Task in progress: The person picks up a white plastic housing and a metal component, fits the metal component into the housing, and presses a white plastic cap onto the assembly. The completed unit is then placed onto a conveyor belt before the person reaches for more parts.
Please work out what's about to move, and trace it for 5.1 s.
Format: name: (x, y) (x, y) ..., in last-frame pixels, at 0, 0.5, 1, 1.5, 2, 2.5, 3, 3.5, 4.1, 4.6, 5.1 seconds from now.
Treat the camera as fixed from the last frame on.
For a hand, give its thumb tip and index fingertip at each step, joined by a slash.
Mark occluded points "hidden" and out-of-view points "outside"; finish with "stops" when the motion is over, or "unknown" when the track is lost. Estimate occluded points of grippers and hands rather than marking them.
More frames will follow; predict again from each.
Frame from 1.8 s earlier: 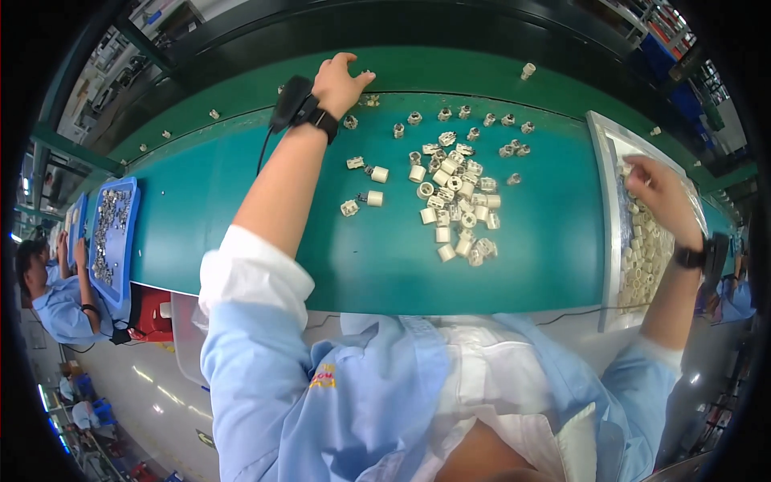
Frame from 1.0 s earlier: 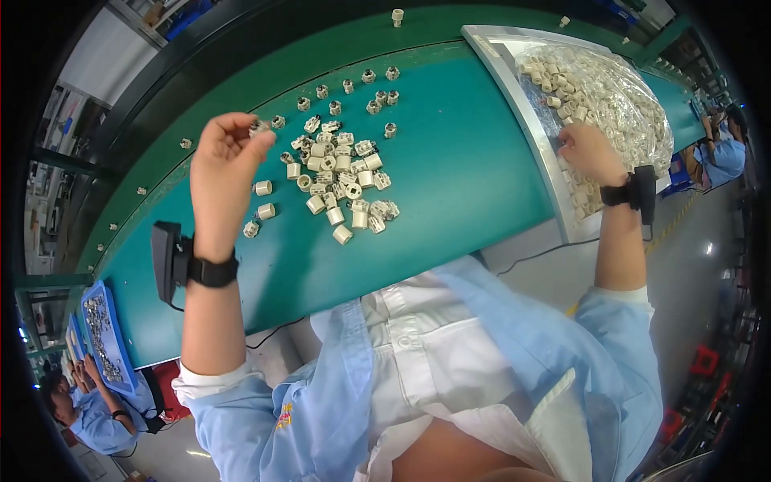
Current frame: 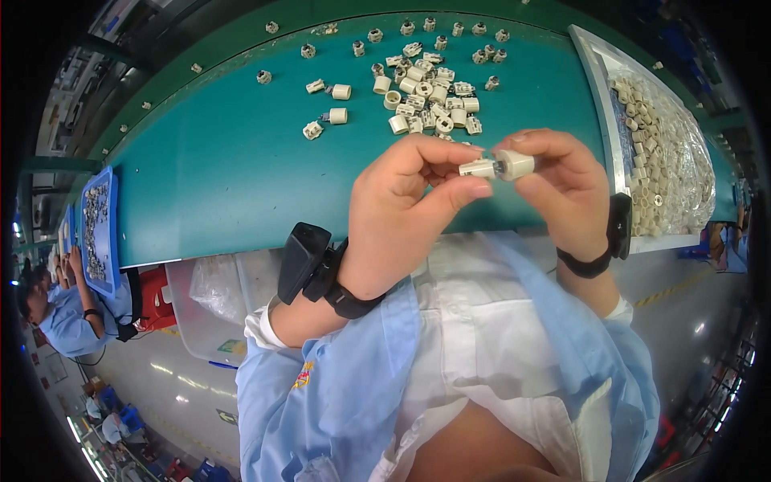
white housing with metal component: (479, 169) (466, 166) (455, 155) (465, 175) (469, 181) (462, 117) outside outside stops
white cylindrical plastic cap: (514, 164) (500, 160) (508, 155) (501, 171) (496, 179) (487, 109) outside outside stops
white housing with metal component: (271, 28) (271, 28) (271, 28) (271, 28) (271, 28) (271, 28) (307, 13) (342, 3) (407, 115) (443, 170) (482, 200)
white cylindrical plastic cap: hidden hidden hidden hidden hidden hidden hidden hidden hidden (658, 146) (551, 195)
left hand: (476, 187)/(469, 151) (437, 149)/(457, 151) (446, 159)/(448, 142) (447, 192)/(450, 186) (454, 198)/(456, 189) (450, 139)/(446, 108) (337, 11)/outside (350, 6)/(338, 1) (426, 129)/(428, 99) (452, 187)/(460, 154) (484, 219)/(479, 180)
right hand: (525, 181)/(517, 135) (507, 183)/(503, 145) (509, 181)/(508, 140) (499, 190)/(498, 151) (493, 199)/(484, 156) (476, 127)/(467, 96) outside outside (645, 172)/(650, 163) (652, 158)/(656, 148) (550, 220)/(549, 173)

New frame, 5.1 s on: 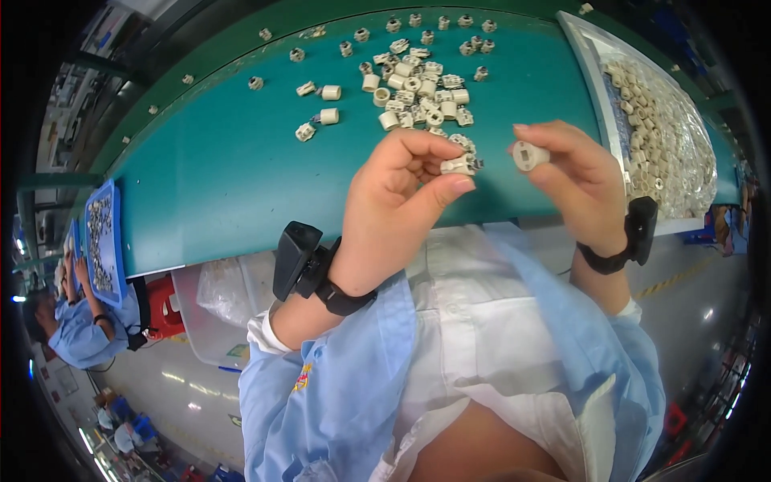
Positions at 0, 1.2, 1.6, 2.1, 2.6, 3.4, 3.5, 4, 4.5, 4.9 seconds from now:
white housing with metal component: (459, 165) (445, 168) (444, 163) (435, 157) (436, 159) (428, 106) (427, 30) (471, 2) outside outside
white cylindrical plastic cap: (529, 154) (489, 164) (490, 161) (478, 156) (476, 156) (467, 108) (468, 31) outside (499, 2) (499, 2)
white housing with metal component: (265, 34) (265, 34) (265, 34) (265, 34) (265, 34) (265, 34) (265, 34) (310, 6) outside (369, 7)
left hand: (463, 182)/(453, 146) (432, 184)/(433, 165) (428, 180)/(431, 159) (414, 153)/(435, 153) (423, 153)/(434, 156) (403, 97)/(432, 118) (389, 64)/(414, 76) (355, 12)/(342, 4) outside (386, 18)/(387, 19)
right hand: (531, 179)/(523, 133) (482, 181)/(472, 137) (486, 176)/(475, 131) (470, 170)/(459, 129) (460, 171)/(449, 132) (443, 113)/(435, 85) (442, 49)/(442, 25) outside outside (557, 11)/outside

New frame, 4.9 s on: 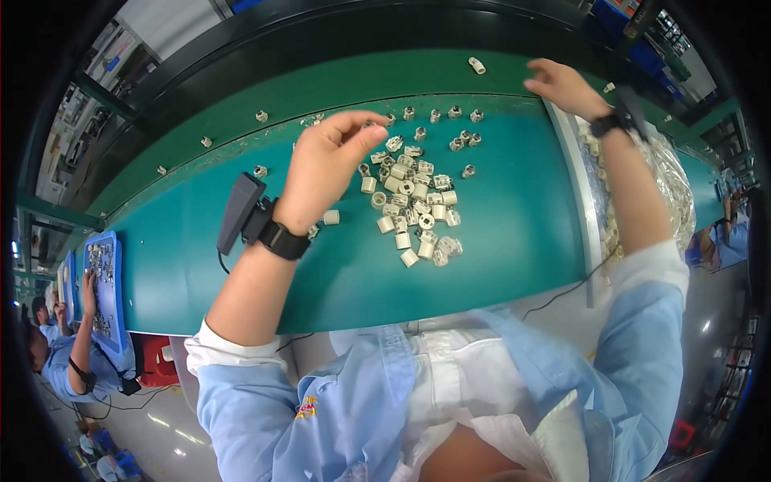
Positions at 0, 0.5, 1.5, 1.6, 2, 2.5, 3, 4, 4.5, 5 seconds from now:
white housing with metal component: (472, 61) (478, 61) (480, 58) (480, 58) (495, 58) (504, 58) (510, 60) (537, 79) (537, 79) hidden
white cylindrical plastic cap: (479, 69) (481, 64) (483, 54) (483, 54) (498, 51) (506, 53) (512, 55) (541, 73) (541, 73) hidden
white housing with metal component: (370, 125) (316, 237) (310, 239) (310, 239) (312, 240) (313, 240) (315, 240) (398, 264) (418, 278) (475, 254)
white cylindrical plastic cap: hidden hidden hidden hidden hidden hidden hidden hidden (602, 180) (490, 241)
left hand: (383, 132)/(383, 127) (327, 243)/(329, 227) (315, 244)/(316, 232) unknown
right hand: (530, 84)/(530, 68) (479, 62)/(484, 56) (484, 62)/(478, 50) (484, 62)/(477, 50) (493, 58)/(492, 48) (502, 65)/(503, 55) (506, 66)/(511, 53) (614, 193)/(619, 182) (604, 187)/(605, 176) (500, 254)/(498, 222)

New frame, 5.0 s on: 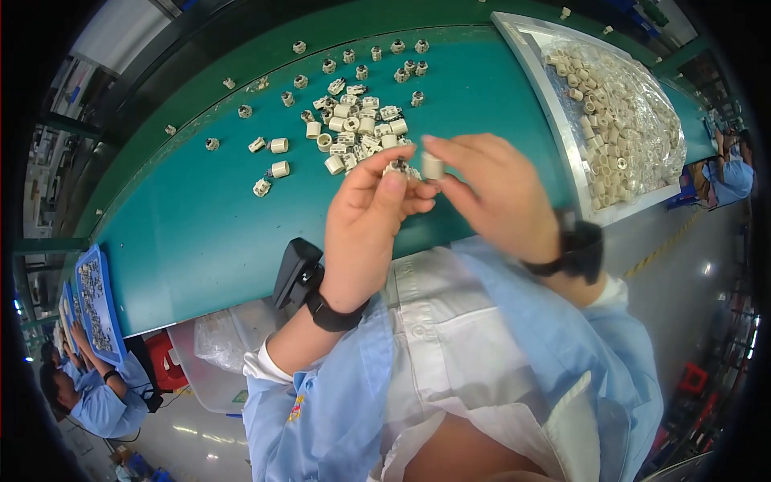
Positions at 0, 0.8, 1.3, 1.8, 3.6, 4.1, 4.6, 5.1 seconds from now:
white housing with metal component: (396, 171) (410, 184) (422, 187) (430, 192) hidden (470, 2) stops
white cylindrical plastic cap: (432, 164) (421, 170) (412, 176) (410, 189) outside outside outside hidden
white housing with metal component: (299, 47) (299, 47) (299, 47) (299, 47) (299, 47) outside (401, 141) (426, 194)
left hand: (395, 177)/(410, 154) (381, 200)/(373, 175) (384, 202)/(379, 175) (373, 200)/(378, 193) (324, 172)/(319, 169) (324, 168)/(319, 165) (393, 154)/(386, 131) (414, 198)/(419, 185)
right hand: (449, 178)/(436, 140) (431, 183)/(417, 152) (426, 178)/(410, 155) (417, 188)/(404, 172) (446, 6)/outside (397, 23)/(393, 11) (422, 154)/(404, 129) (606, 122)/(611, 113)

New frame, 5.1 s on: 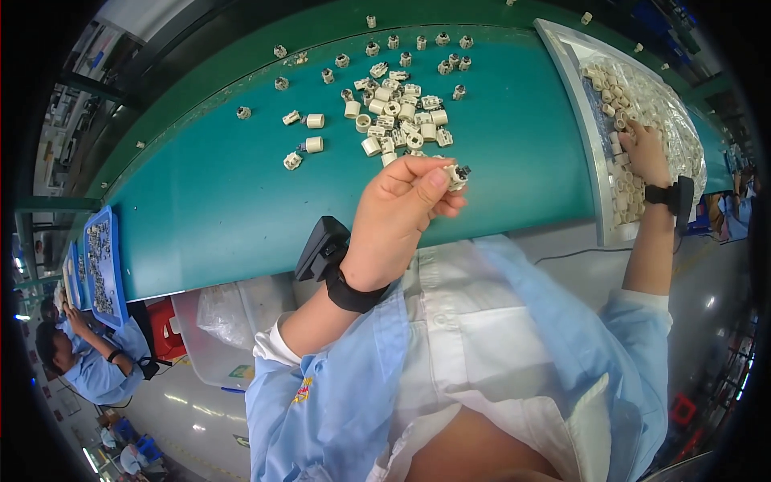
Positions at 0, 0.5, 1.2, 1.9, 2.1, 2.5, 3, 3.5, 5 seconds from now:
white housing with metal component: (455, 176) (445, 176) (446, 177) (447, 177) (443, 171) (443, 172) (445, 178) (445, 184) (518, 6)
white cylindrical plastic cap: hidden hidden (515, 155) (470, 153) (456, 154) (451, 157) (449, 167) (444, 176) outside
left hand: (444, 180)/(449, 167) (448, 195)/(438, 162) (439, 187)/(437, 162) (426, 186)/(424, 160) (425, 184)/(419, 159) (422, 187)/(415, 164) (413, 182)/(413, 168) (420, 190)/(417, 177) (361, 144)/(356, 136)
right hand: (628, 133)/(633, 125) (642, 123)/(643, 115) (529, 168)/(515, 134) (490, 152)/(461, 130) (474, 155)/(447, 131) (461, 171)/(455, 144) (459, 179)/(448, 161) (454, 183)/(439, 172) (505, 1)/outside

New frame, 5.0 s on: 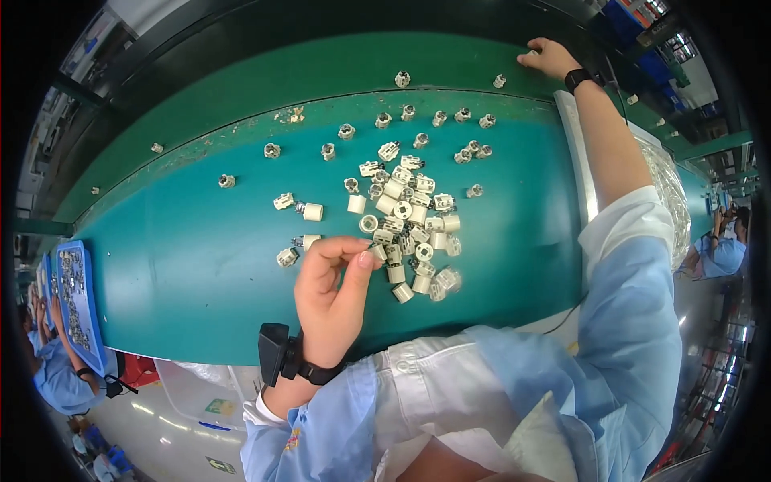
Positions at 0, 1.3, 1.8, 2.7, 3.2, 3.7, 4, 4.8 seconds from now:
white housing with metal component: (402, 80) (458, 86) (459, 106) stops
white housing with metal component: (157, 147) (157, 147) (157, 147) (203, 114) (295, 192) (432, 308) (438, 318) (471, 339)
white cylindrical plastic cap: hidden hidden hidden hidden hidden hidden (605, 235) (527, 326)
left hand: (366, 256)/(361, 245) (380, 263)/(377, 252) (381, 254)/(380, 245) (211, 112)/(198, 108) (302, 204)/(301, 173) (434, 324)/(440, 293) (444, 332)/(449, 300) (468, 346)/(470, 315)
right hand: (522, 56)/(530, 53) (460, 91)/(455, 78) (466, 103)/(461, 94) (603, 229)/(601, 203) (612, 242)/(617, 226) (609, 241)/(610, 230) (605, 238)/(605, 220) (535, 336)/(542, 291)

